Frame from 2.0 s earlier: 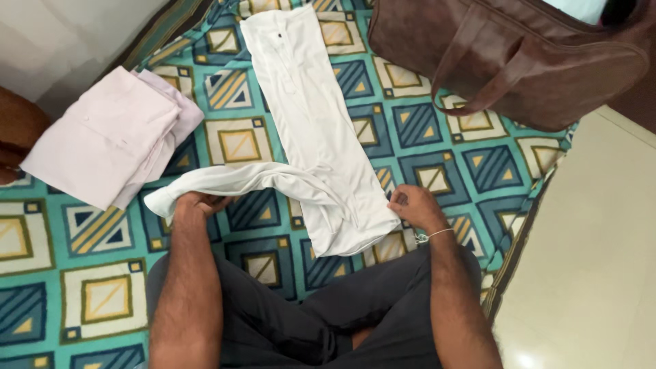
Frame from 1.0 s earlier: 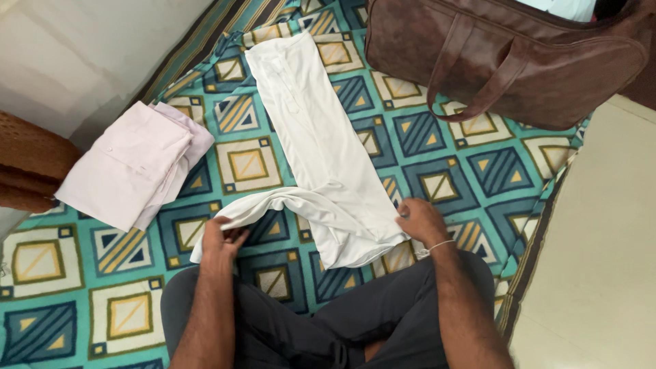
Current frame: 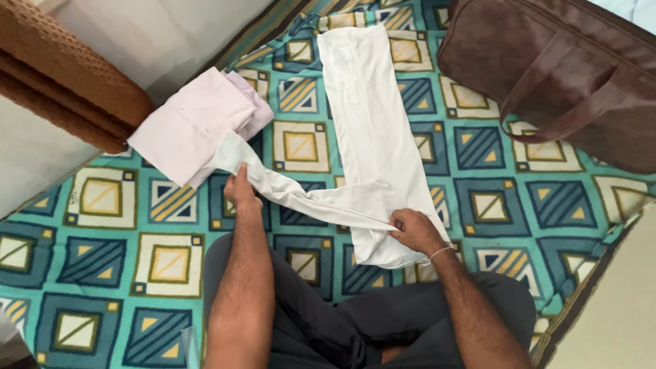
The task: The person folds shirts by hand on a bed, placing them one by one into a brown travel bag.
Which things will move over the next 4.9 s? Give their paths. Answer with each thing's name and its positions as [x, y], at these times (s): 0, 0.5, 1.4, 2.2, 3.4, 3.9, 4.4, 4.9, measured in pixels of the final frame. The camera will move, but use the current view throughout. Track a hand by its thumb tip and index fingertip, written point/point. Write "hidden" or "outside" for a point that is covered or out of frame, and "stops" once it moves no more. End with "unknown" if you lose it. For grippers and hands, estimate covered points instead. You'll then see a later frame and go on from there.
white shirt with dark buttons: [371, 152] [371, 148] [376, 150] [378, 144] [362, 140] [371, 150] [375, 152] [376, 153]
left hand: [242, 164]/[241, 162] [210, 187]/[215, 195] [199, 185]/[197, 179] [261, 43]/[263, 36] [379, 196]/[369, 165] [355, 247]/[366, 217] [373, 268]/[382, 233] [365, 253]/[378, 237]
right hand: [390, 234]/[395, 226] [385, 238]/[395, 232] [394, 249]/[398, 242] [402, 222]/[411, 228] [404, 224]/[412, 224] [430, 224]/[422, 207] [447, 243]/[413, 216] [439, 246]/[415, 228]

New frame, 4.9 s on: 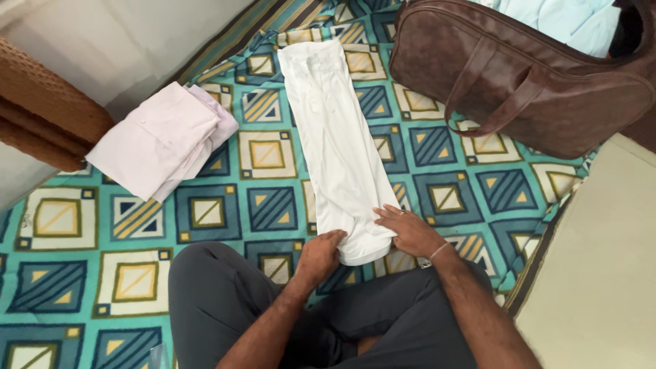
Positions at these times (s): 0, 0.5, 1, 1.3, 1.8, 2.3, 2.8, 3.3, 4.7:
white shirt with dark buttons: [336, 154] [333, 200] [330, 179] [333, 163] [330, 160] [320, 147] [324, 151] [327, 151] [327, 158]
left hand: [332, 249]/[343, 232] [299, 292]/[321, 283] [290, 153]/[296, 146] [295, 124]/[300, 118] [292, 115]/[295, 112] [324, 125]/[318, 123] [325, 122]/[319, 122] [320, 121]/[322, 111] [294, 200]/[292, 207]
right hand: [399, 236]/[376, 221] [388, 277]/[374, 266] [363, 152]/[354, 153] [354, 115]/[351, 117] [350, 110]/[350, 108] [334, 183]/[334, 172] [329, 200]/[328, 183] [328, 204]/[333, 195] [363, 204]/[371, 210]

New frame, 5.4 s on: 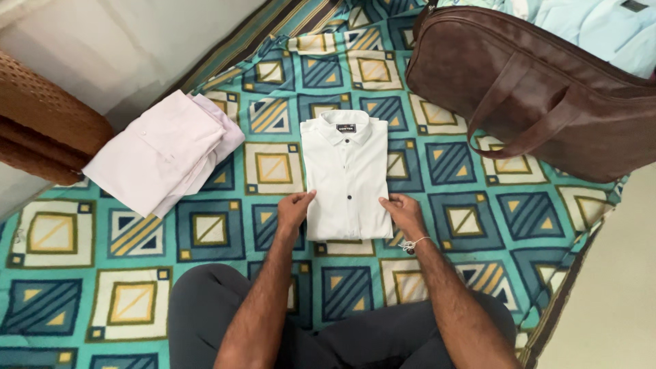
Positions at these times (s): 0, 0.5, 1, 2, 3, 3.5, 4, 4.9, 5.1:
white shirt with dark buttons: [346, 178] [348, 193] [359, 121] [356, 190] [333, 208] [301, 194] [161, 152] [182, 152] [182, 152]
left hand: [313, 193]/[312, 201] [319, 183]/[324, 185] [316, 103]/[322, 104] [324, 213]/[328, 217] [296, 202]/[289, 190] [259, 206]/[277, 186] [168, 163]/[178, 153] [320, 187]/[329, 183] [353, 191]/[358, 185]
right hand: [382, 201]/[384, 200] [375, 180]/[368, 181] [398, 105]/[392, 104] [359, 229]/[363, 192] [340, 206]/[333, 198] [323, 161]/[316, 157] [360, 213]/[350, 213] [354, 215]/[349, 211] [372, 209]/[368, 204]

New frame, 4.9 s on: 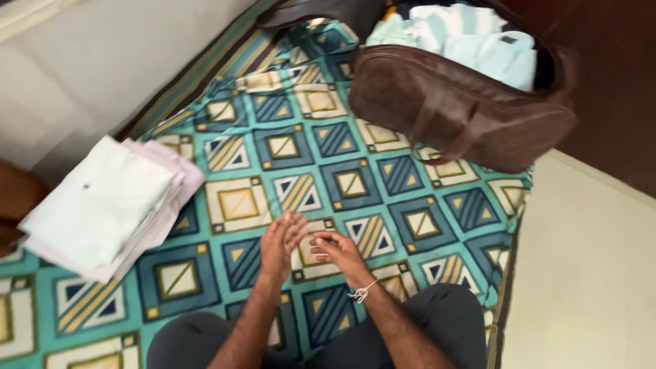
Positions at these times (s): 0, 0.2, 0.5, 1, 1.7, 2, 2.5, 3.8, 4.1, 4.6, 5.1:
light blue collared shirt: [494, 57] [494, 57] [494, 57] [494, 57] [482, 78] [532, 54] [595, 44] [347, 232] [347, 232] [346, 231] [343, 237]
left hand: [284, 219]/[291, 213] [316, 217]/[319, 211] [341, 234]/[337, 225] [360, 272]/[350, 246] [350, 274]/[345, 251] [351, 271]/[347, 247] [356, 269]/[350, 246] [298, 257]/[294, 251] [292, 262]/[291, 259] [285, 269]/[276, 275] [282, 224]/[272, 226]
right hand: [320, 241]/[314, 237] [336, 232]/[331, 227] [411, 177]/[409, 172] [503, 90]/[522, 69] [513, 73]/[511, 63] [603, 22]/[600, 20] outside [401, 229]/[414, 226] [406, 229]/[409, 221] [398, 228]/[409, 216] [372, 221]/[381, 203]

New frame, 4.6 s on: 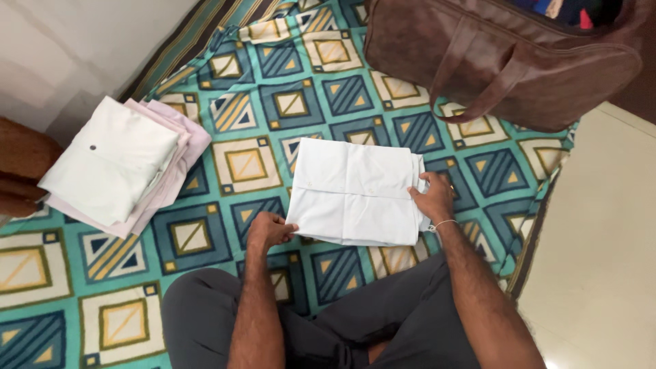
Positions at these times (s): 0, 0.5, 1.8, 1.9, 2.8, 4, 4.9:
light blue collared shirt: [357, 193] [354, 199] [352, 193] [354, 191] [354, 193] [385, 195] [377, 199]
left hand: [294, 230]/[286, 236] [291, 187]/[282, 188] [300, 226]/[288, 228] [298, 225]/[290, 226] [299, 187]/[290, 186] [383, 194]/[382, 166] [363, 173]/[339, 154]
right hand: [410, 190]/[423, 177] [382, 182]/[391, 163] [367, 189]/[392, 173] [358, 205]/[374, 184] [343, 217]/[349, 189] [404, 186]/[406, 178] [383, 205]/[406, 164]

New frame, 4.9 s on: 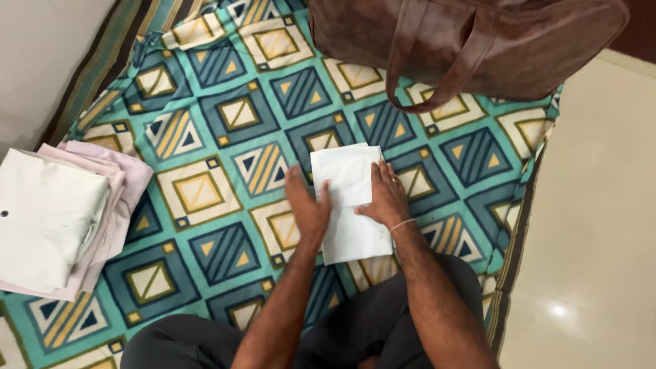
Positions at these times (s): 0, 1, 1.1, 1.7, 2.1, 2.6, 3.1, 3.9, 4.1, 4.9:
light blue collared shirt: [351, 203] [344, 203] [336, 207] [208, 282] [151, 311] [13, 231] [43, 235] stops
left hand: [327, 183]/[297, 165] [355, 287]/[349, 266] [343, 316]/[346, 311] [168, 284]/[192, 256] [58, 321]/[95, 278] outside outside [73, 226]/[28, 211] [70, 232]/[23, 217] [318, 195]/[294, 164]
right hand: [357, 211]/[376, 161] [354, 204]/[345, 198] [352, 202]/[342, 191] [236, 281]/[221, 262] [183, 296]/[176, 275] [33, 244]/[31, 221] [111, 204]/[126, 188] [194, 234]/[188, 200] [248, 256]/[238, 226] [321, 203]/[327, 169]

